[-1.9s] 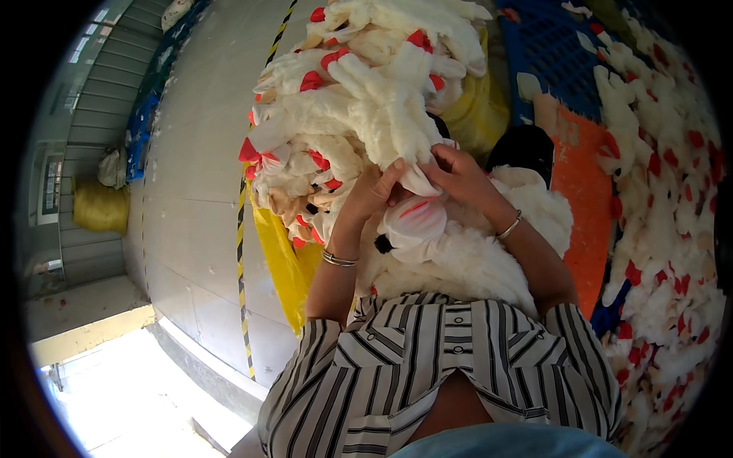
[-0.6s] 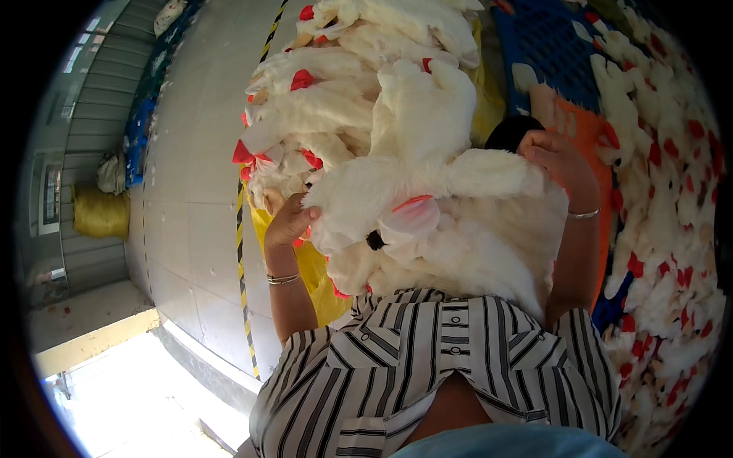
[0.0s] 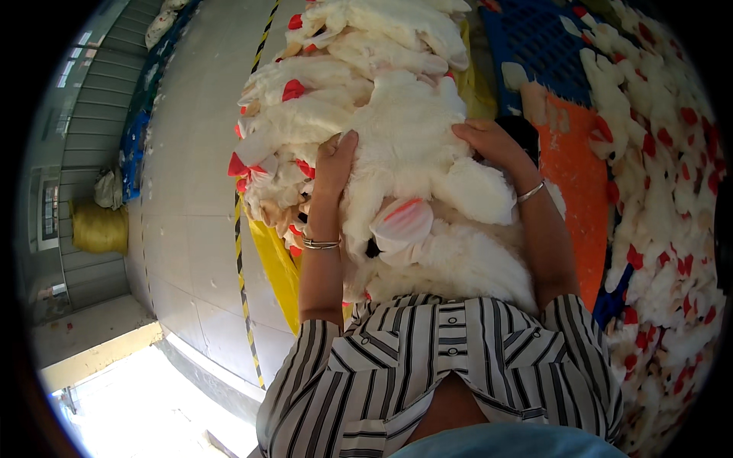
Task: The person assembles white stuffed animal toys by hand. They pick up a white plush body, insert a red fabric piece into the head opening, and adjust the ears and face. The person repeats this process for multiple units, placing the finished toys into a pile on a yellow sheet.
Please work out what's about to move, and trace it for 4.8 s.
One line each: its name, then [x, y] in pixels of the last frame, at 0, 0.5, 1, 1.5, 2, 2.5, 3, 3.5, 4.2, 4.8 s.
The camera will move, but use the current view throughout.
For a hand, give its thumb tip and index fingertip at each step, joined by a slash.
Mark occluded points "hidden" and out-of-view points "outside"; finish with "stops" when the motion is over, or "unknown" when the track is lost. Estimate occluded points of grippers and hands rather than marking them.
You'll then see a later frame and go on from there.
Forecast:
white plush lamb skin with red feet: [407, 147] [385, 188] hidden hidden hidden hidden hidden hidden hidden hidden
white plush lamb skin with red feet: [510, 222] [510, 222] [510, 222] [473, 201] [463, 192] [398, 148] [407, 132] [399, 132] [445, 133] [368, 112]
left hand: [356, 132]/[368, 137] [331, 162]/[342, 169] [299, 146]/[316, 156] [337, 154]/[353, 153] [459, 240]/[462, 239] [421, 176]/[410, 137] [406, 170]/[395, 149] [289, 142]/[288, 137] [366, 144]/[361, 138] [319, 122]/[297, 103]
right hand: [450, 131]/[451, 143] [383, 223]/[397, 203] unknown

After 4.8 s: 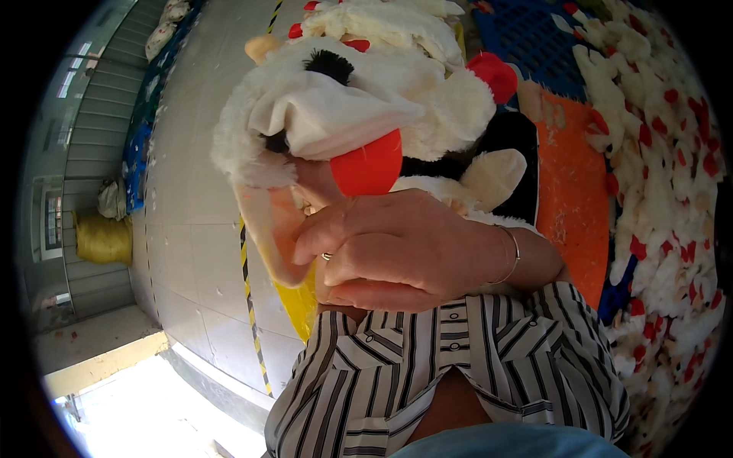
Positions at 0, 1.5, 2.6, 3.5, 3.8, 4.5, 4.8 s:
white plush lamb skin with red feet: [361, 109] [392, 167] [410, 132] [389, 147] [391, 141] [386, 151] [396, 154]
left hand: [317, 122]/[296, 105] [336, 142]/[355, 125] [380, 161]/[357, 146] [287, 149]/[281, 139] [304, 160]/[299, 138] [312, 165]/[322, 158] [355, 122]/[351, 106]
right hand: [334, 283]/[344, 273] [396, 173]/[380, 110] [448, 135]/[450, 117] [446, 100]/[447, 100] [412, 110]/[419, 108] [398, 98]/[395, 88] [394, 129]/[386, 116]

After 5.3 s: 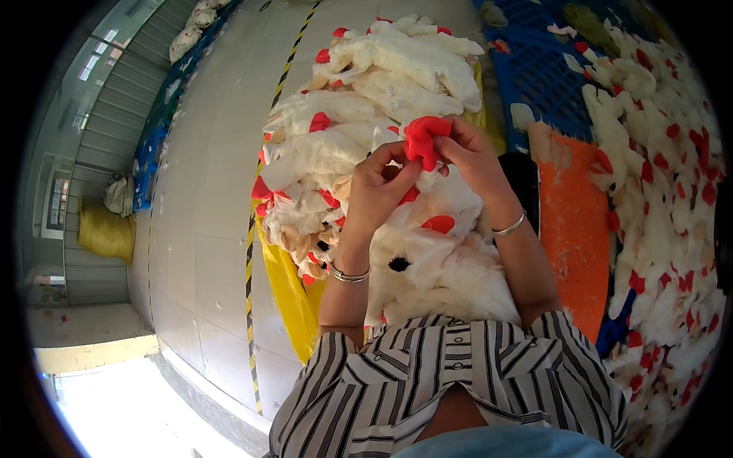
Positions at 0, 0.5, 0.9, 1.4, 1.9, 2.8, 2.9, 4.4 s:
white plush lamb skin with red feet: [429, 195] [435, 188] [433, 179] [439, 181] [411, 184] [413, 173] [412, 173] [431, 183]
left hand: [415, 165]/[414, 152] [397, 154]/[390, 159] [374, 174]/[368, 168] [305, 266]/[287, 245] [180, 216]/[202, 203] [394, 209]/[403, 210] [395, 209]/[404, 210] [367, 211]/[376, 219]
right hand: [436, 140]/[428, 137] [437, 147]/[453, 142] [468, 121]/[461, 117] [609, 82]/[597, 82] [658, 83]/[644, 58] [438, 208]/[453, 193] [441, 211]/[455, 197] [482, 182]/[497, 192]

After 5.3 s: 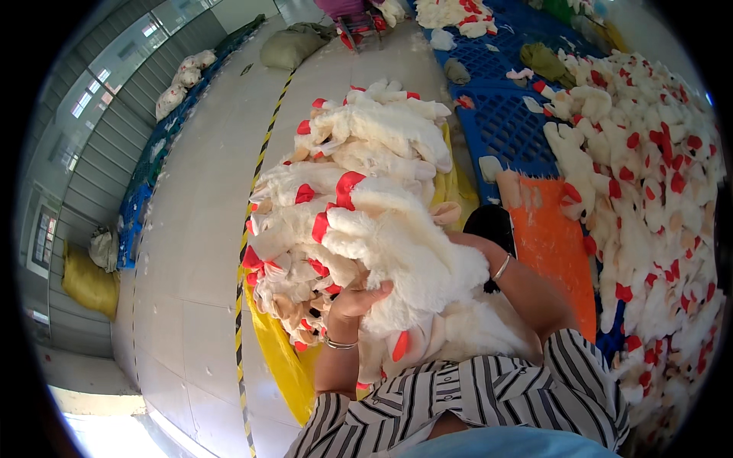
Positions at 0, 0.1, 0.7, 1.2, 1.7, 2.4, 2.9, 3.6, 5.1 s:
white plush lamb skin with red feet: [458, 332] [458, 332] [458, 332] [435, 307] [452, 281] [466, 280] [462, 257] [449, 289] [417, 268]
left hand: [380, 285]/[381, 261] [372, 294]/[375, 261] [317, 258]/[332, 264] [341, 250]/[351, 256] [415, 269]/[412, 244] [429, 241]/[425, 220] [319, 200]/[316, 199] [242, 303]/[264, 297] [378, 236]/[380, 230]
right hand: [430, 248]/[415, 250] [419, 278]/[401, 272] [634, 111]/[623, 94] [424, 249]/[421, 248] [449, 198]/[439, 198] [455, 217]/[441, 212] [498, 161]/[489, 153] [490, 177]/[473, 173] [441, 215]/[441, 232]

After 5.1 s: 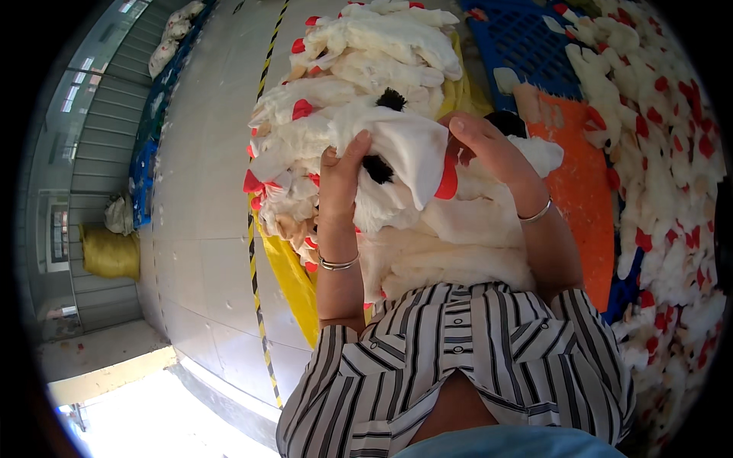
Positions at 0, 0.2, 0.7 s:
white plush lamb skin with red feet: [407, 172] [405, 173] [412, 135]
left hand: [369, 138]/[372, 132] [362, 131]/[366, 126] [312, 113]/[320, 105]
right hand: [447, 112]/[448, 133] [437, 153]/[445, 180] [525, 43]/[478, 38]

